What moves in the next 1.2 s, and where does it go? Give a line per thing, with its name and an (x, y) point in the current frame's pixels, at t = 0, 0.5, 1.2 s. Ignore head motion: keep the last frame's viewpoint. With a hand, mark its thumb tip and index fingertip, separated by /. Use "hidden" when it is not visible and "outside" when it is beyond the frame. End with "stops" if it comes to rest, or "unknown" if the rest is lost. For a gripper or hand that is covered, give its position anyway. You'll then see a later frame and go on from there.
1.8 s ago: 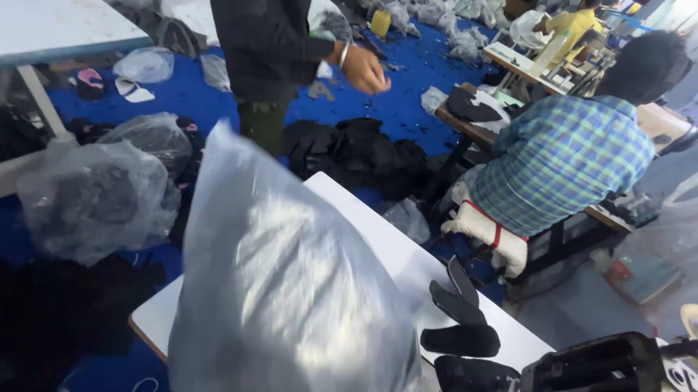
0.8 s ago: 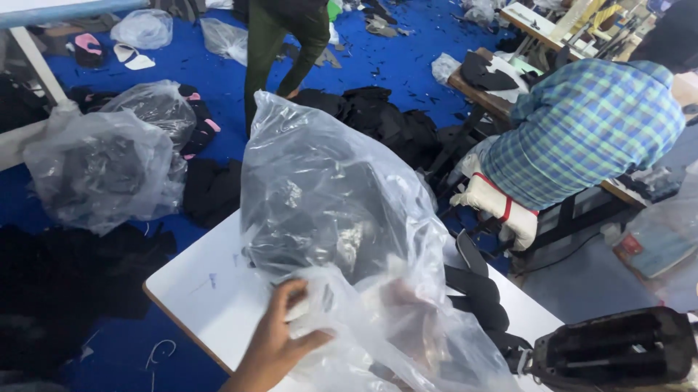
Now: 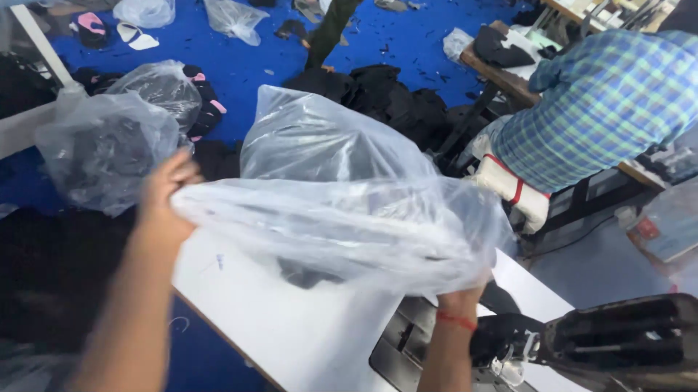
clear plastic bag of black fabric pieces: (338, 196) (329, 223) (338, 196)
left hand: (198, 167)/(204, 178) (284, 291)/(259, 236) (250, 185)/(253, 202)
right hand: (419, 267)/(417, 249) (365, 364)/(418, 342) (439, 240)/(438, 229)

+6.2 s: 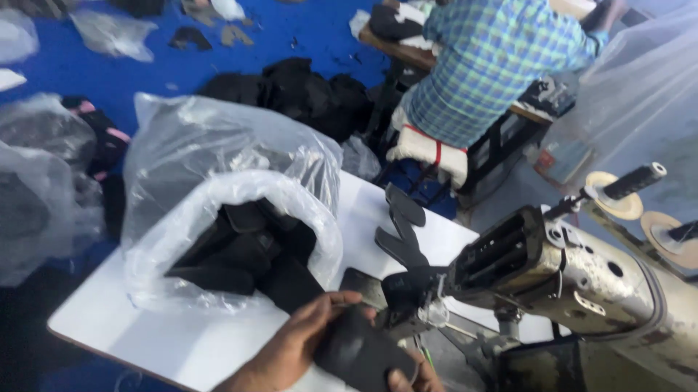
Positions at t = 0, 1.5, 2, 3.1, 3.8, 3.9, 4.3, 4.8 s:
black padded shoe tongue: (363, 351) (378, 331) (372, 312) (354, 285) (365, 318) (369, 313) (376, 286) (388, 286)
left hand: (333, 315)/(361, 307) (401, 290)/(396, 291) (403, 279)/(402, 277) (362, 269)/(361, 262) (369, 329)/(371, 313) (373, 322)/(373, 310) (383, 303)/(380, 288) (361, 260)/(356, 245)

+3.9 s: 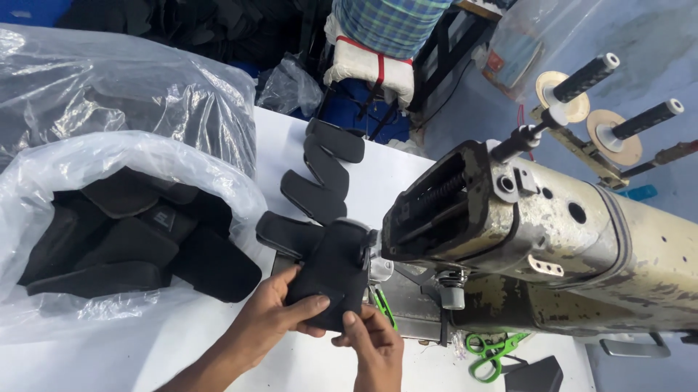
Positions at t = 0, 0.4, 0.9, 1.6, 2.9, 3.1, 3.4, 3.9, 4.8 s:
black padded shoe tongue: (330, 275) (336, 258) (333, 258) (312, 227) stops
black padded shoe tongue: hidden hidden hidden (293, 297) (348, 281) (346, 277) (345, 272) (343, 243) (315, 278)
left hand: (324, 298)/(328, 280) (332, 276)/(332, 256) (306, 231)/(300, 213) (256, 292)/(266, 278) (348, 259)/(346, 262) (351, 251)/(350, 251) (350, 242)/(349, 240) (357, 223)/(356, 218) (298, 291)/(305, 270)
right hand: (352, 313)/(348, 308) (356, 292)/(346, 303) (333, 318)/(325, 319) (356, 312)/(320, 315) (368, 306)/(361, 307) (360, 302)/(351, 306) (353, 292)/(340, 300) (339, 276)/(324, 286) (355, 281)/(343, 285)

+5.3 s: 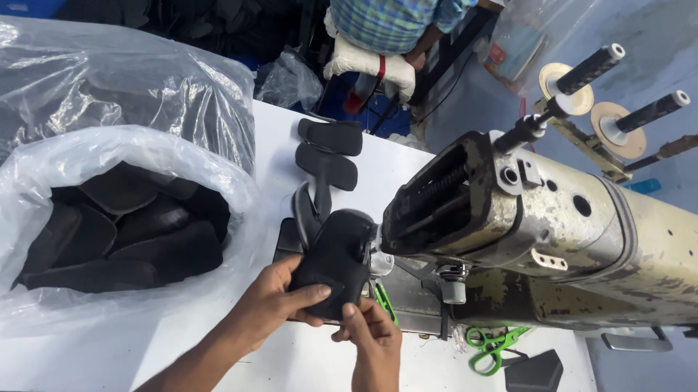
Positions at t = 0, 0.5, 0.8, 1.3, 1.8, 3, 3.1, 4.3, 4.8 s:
black padded shoe tongue: (333, 265) (329, 246) (337, 242) (293, 232) stops
black padded shoe tongue: hidden hidden hidden (203, 262) (328, 321) (339, 260) (337, 259) (311, 243) (323, 287)
left hand: (327, 289)/(331, 274) (327, 271)/(329, 253) (310, 237)/(302, 224) (195, 268)/(221, 250) (291, 292)/(314, 271) (341, 247)/(344, 239) (340, 242)/(344, 234) (303, 246)/(308, 230) (314, 318)/(318, 313)
right hand: (353, 305)/(347, 305) (352, 288)/(342, 299) (341, 286)/(333, 297) (338, 317)/(331, 319) (357, 335)/(367, 305) (348, 294)/(334, 302) (343, 290)/(329, 298) (358, 271)/(343, 281) (361, 286)/(353, 281)

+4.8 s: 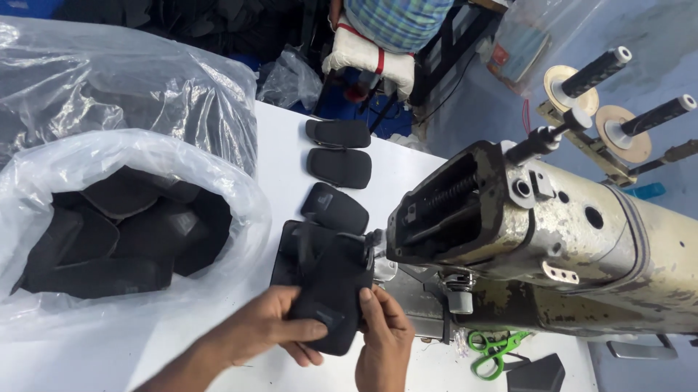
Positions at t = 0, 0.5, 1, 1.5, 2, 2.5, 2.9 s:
black padded shoe tongue: (330, 294) (340, 261) (342, 241) (356, 238) stops
black padded shoe tongue: hidden hidden hidden hidden (249, 270) (341, 316) (347, 303)
left hand: (320, 323)/(323, 317) (334, 282)/(337, 281) (336, 260)/(334, 253) (206, 228)/(184, 208) (247, 299)/(241, 255) (326, 310)/(335, 292) (339, 284)/(346, 278)
right hand: (368, 290)/(359, 285) (362, 297)/(353, 302) (356, 286)/(342, 291) (363, 307)/(354, 313) (351, 329)/(353, 311) (367, 348)/(370, 314) (376, 327)/(362, 331)

